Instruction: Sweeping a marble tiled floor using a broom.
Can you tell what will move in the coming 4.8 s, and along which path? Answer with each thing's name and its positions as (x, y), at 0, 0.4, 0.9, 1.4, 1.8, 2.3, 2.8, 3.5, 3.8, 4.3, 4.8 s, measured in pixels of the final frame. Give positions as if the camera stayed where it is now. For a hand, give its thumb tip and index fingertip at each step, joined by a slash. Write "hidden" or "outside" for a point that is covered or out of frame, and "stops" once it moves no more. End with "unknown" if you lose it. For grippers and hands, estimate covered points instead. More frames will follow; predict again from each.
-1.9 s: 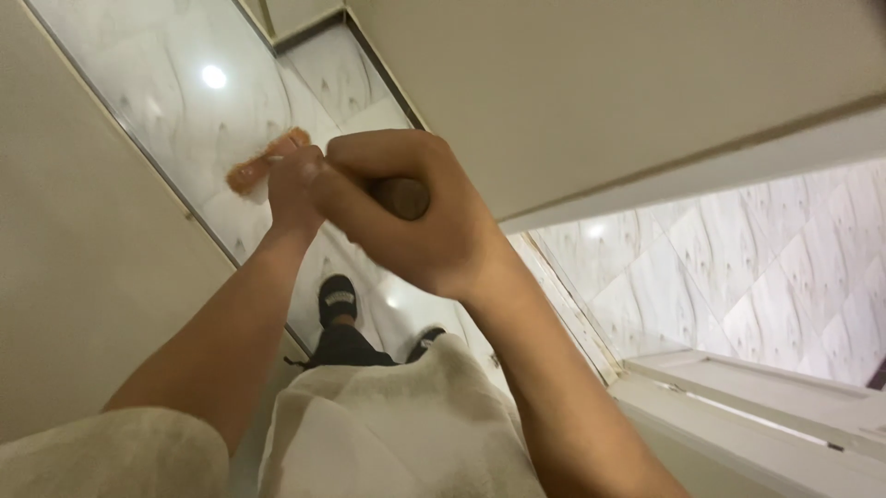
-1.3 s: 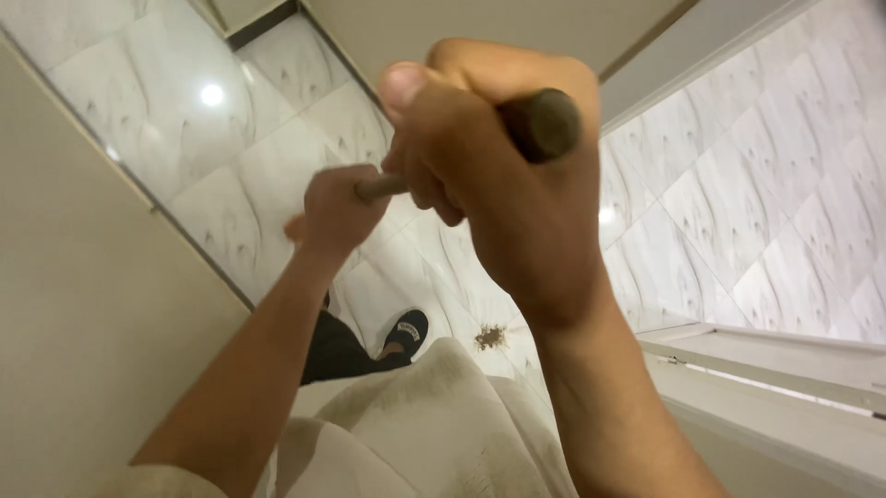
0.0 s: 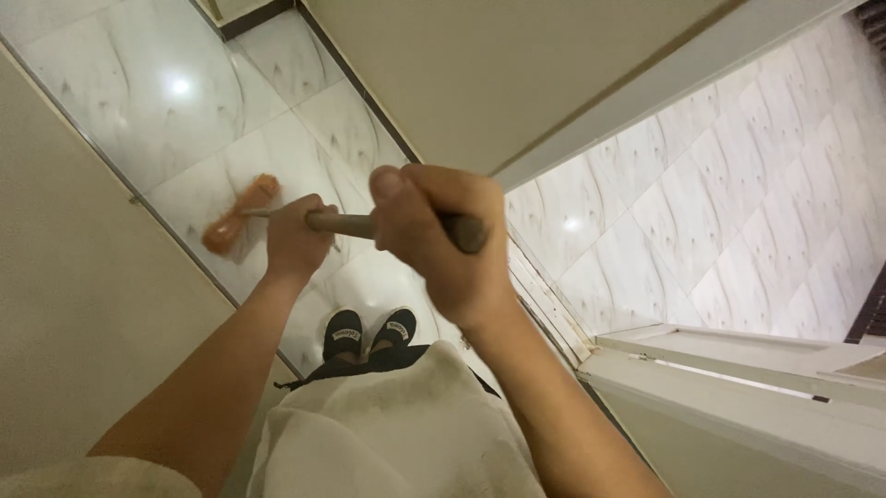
wooden-handled broom with orange head: (321, 221) (402, 258) (349, 221) (534, 362) (518, 384) (606, 414) (450, 337) (636, 426) (629, 415) (651, 424) (740, 440)
left hand: (333, 206)/(322, 222) (422, 257)/(407, 265) (366, 207)/(348, 210) (499, 320)/(483, 328) (464, 317)/(449, 331) (546, 357)/(534, 363) (416, 286)/(404, 281) (579, 381)/(576, 386) (562, 357)/(562, 359) (573, 368)/(573, 356) (651, 382)/(642, 385)
right hand: (387, 175)/(395, 247) (491, 132)/(526, 255) (382, 269)/(430, 323) (739, 426)/outside (755, 496)/outside outside (587, 469)/(580, 480) outside outside outside outside

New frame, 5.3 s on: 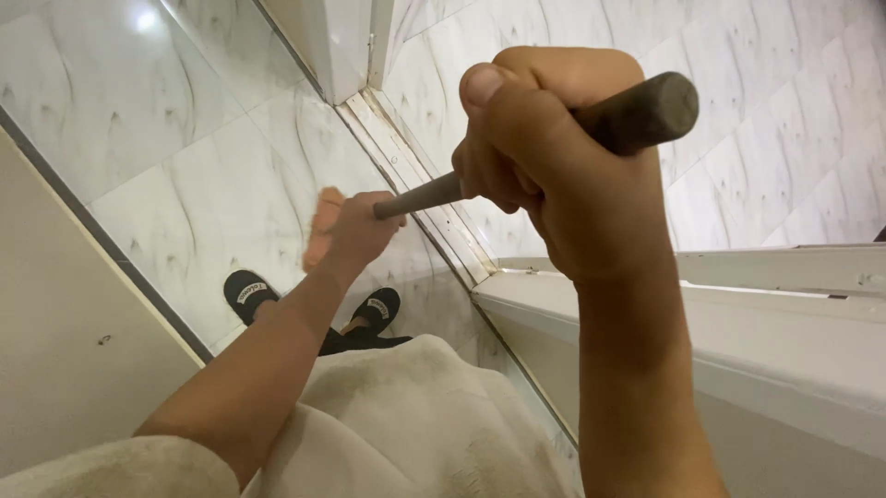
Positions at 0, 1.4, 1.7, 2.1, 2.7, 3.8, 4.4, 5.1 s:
wooden-handled broom with orange head: (386, 209) (344, 219) (139, 191) outside outside hidden hidden hidden
left hand: (402, 211)/(398, 221) (397, 218)/(387, 232) (273, 191)/(261, 196) (19, 77)/(2, 63) outside outside outside outside
right hand: (490, 83)/(539, 170) outside/(435, 174) unknown

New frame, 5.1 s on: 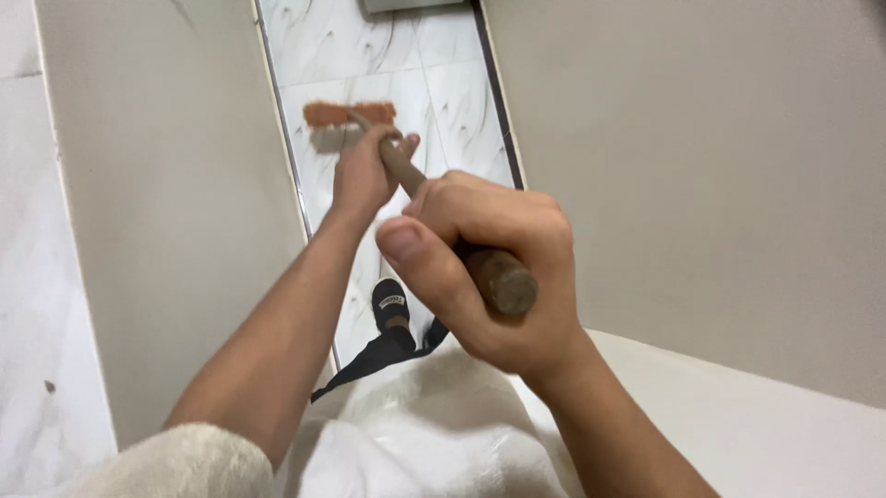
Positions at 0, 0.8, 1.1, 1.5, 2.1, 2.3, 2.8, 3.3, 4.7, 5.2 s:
wooden-handled broom with orange head: (393, 155) (349, 12) (351, 1) outside (322, 6) outside (307, 20) (274, 65) (325, 128) (381, 67)
left hand: (414, 136)/(397, 139) (373, 43)/(360, 49) (376, 66)/(378, 65) (351, 11)/(364, 16) (376, 46)/(371, 72) (374, 28)/(366, 59) (337, 5)/(356, 29) (355, 85)/(348, 115) (369, 121)/(373, 162) (391, 70)/(393, 112)
right hand: (400, 221)/(428, 268) outside/(360, 53) outside outside outside outside outside outside outside/(240, 16) outside

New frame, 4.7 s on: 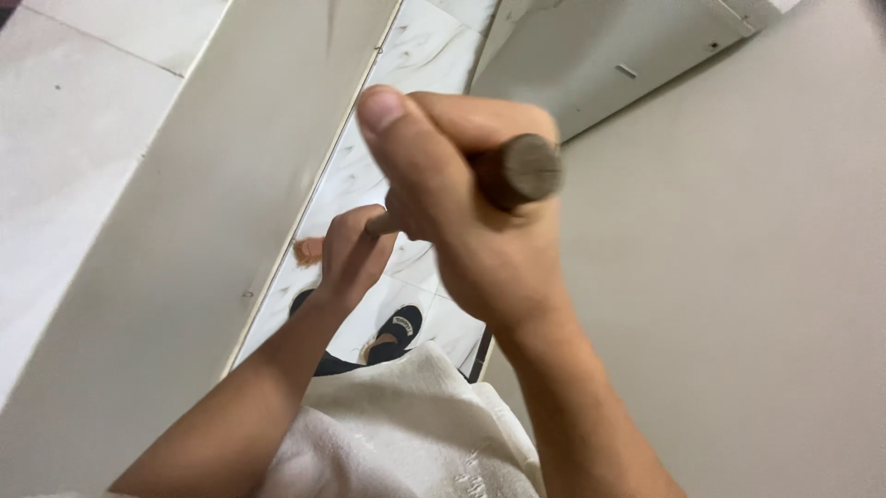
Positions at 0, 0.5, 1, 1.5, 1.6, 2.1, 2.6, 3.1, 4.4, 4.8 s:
wooden-handled broom with orange head: (379, 224) (443, 203) (471, 253) (433, 242) (429, 258) (439, 344) (365, 385) (475, 323) (479, 227) (503, 214)
left hand: (399, 213)/(381, 242) (436, 187)/(419, 214) (447, 225)/(432, 260) (420, 205)/(404, 233) (417, 220)/(404, 246) (442, 292)/(424, 316) (360, 332)/(350, 344) (437, 282)/(430, 299) (423, 225)/(424, 228) (470, 234)/(462, 234)
right hand: (388, 99)/(420, 207) (537, 130)/(557, 218) (624, 154)/(640, 234) (552, 235)/(584, 294) (565, 235)/(588, 295) (611, 342)/(648, 403) (540, 401)/(561, 418) (704, 335)/(719, 362) (697, 204)/(681, 259) (755, 105)/(711, 193)

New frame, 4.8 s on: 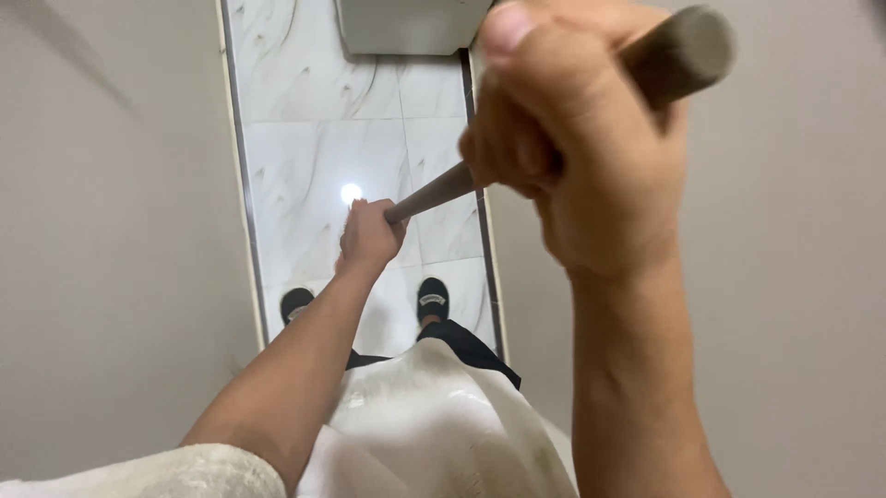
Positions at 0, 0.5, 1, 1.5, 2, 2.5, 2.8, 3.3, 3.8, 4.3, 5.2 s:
wooden-handled broom with orange head: (399, 212) (272, 145) (366, 153) (371, 132) (347, 123) (339, 164) (343, 198) (335, 203) (383, 346) (381, 383) (357, 496)
left hand: (406, 216)/(400, 218) (305, 163)/(296, 158) (369, 178)/(374, 176) (395, 155)/(386, 155) (378, 154)/(378, 154) (379, 195)/(371, 204) (388, 224)/(383, 231) (390, 199)/(371, 206) (419, 302)/(406, 302) (398, 319)/(388, 318) (384, 401)/(379, 405)
right hand: (524, 28)/(542, 160) (293, 36)/(309, 135) (513, 37)/(472, 165) outside/(365, 82) outside/(339, 103) outside/(307, 126) outside/(361, 190) (270, 179)/(290, 273) outside outside outside

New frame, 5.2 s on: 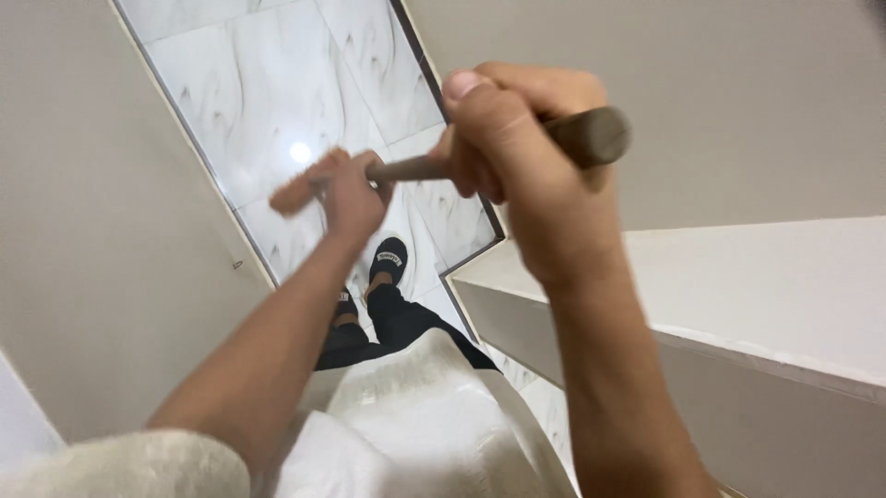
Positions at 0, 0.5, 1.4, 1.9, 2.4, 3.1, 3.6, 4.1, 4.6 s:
wooden-handled broom with orange head: (379, 172) (421, 202) (415, 220) (433, 221) (471, 202) (497, 199) (439, 6) outside outside
left hand: (386, 179)/(382, 183) (426, 178)/(405, 191) (411, 203)/(398, 207) (422, 192)/(414, 216) (454, 174)/(446, 198) (475, 198)/(466, 213) (439, 39)/(418, 56) outside outside
right hand: (464, 87)/(470, 173) (635, 182)/(588, 247) (607, 187)/(599, 244) (575, 141)/(617, 208) (761, 76)/(738, 154) (751, 59)/(724, 169) outside outside outside

